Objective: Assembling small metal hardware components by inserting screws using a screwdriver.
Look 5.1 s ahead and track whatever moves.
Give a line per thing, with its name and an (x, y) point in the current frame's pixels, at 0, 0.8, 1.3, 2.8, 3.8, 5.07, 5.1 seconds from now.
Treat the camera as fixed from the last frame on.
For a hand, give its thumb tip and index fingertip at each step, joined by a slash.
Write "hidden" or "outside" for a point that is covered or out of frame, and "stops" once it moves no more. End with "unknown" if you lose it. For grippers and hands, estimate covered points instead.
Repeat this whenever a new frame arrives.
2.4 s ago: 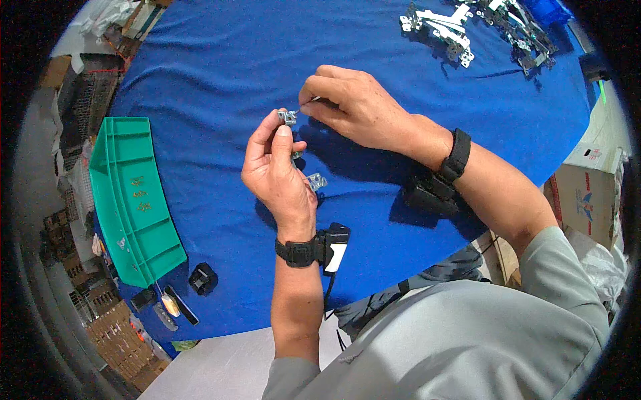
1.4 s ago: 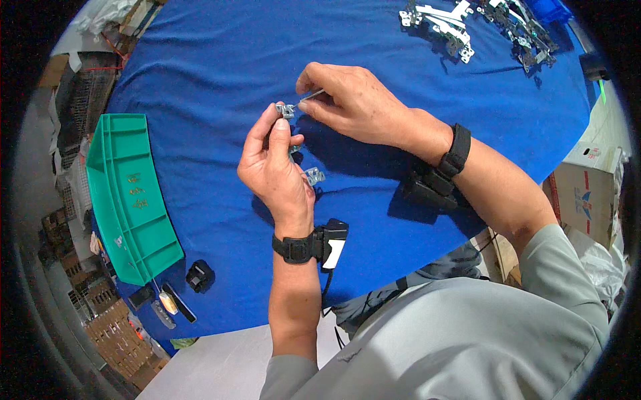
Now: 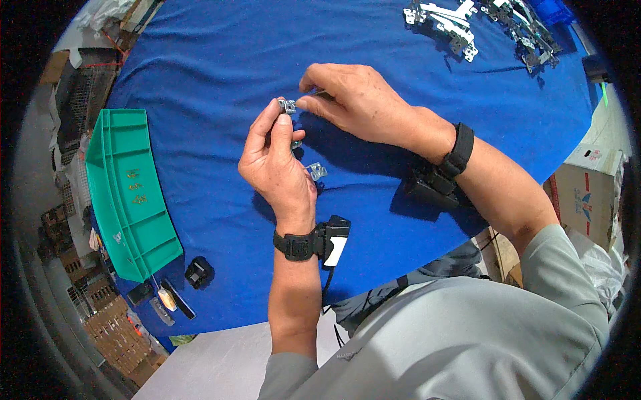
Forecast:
right hand: (303, 103)/(314, 92) (309, 99)/(313, 91) (306, 98)/(311, 91) (301, 98)/(319, 91) (305, 103)/(316, 95) (305, 95)/(333, 94) (305, 95)/(333, 94)

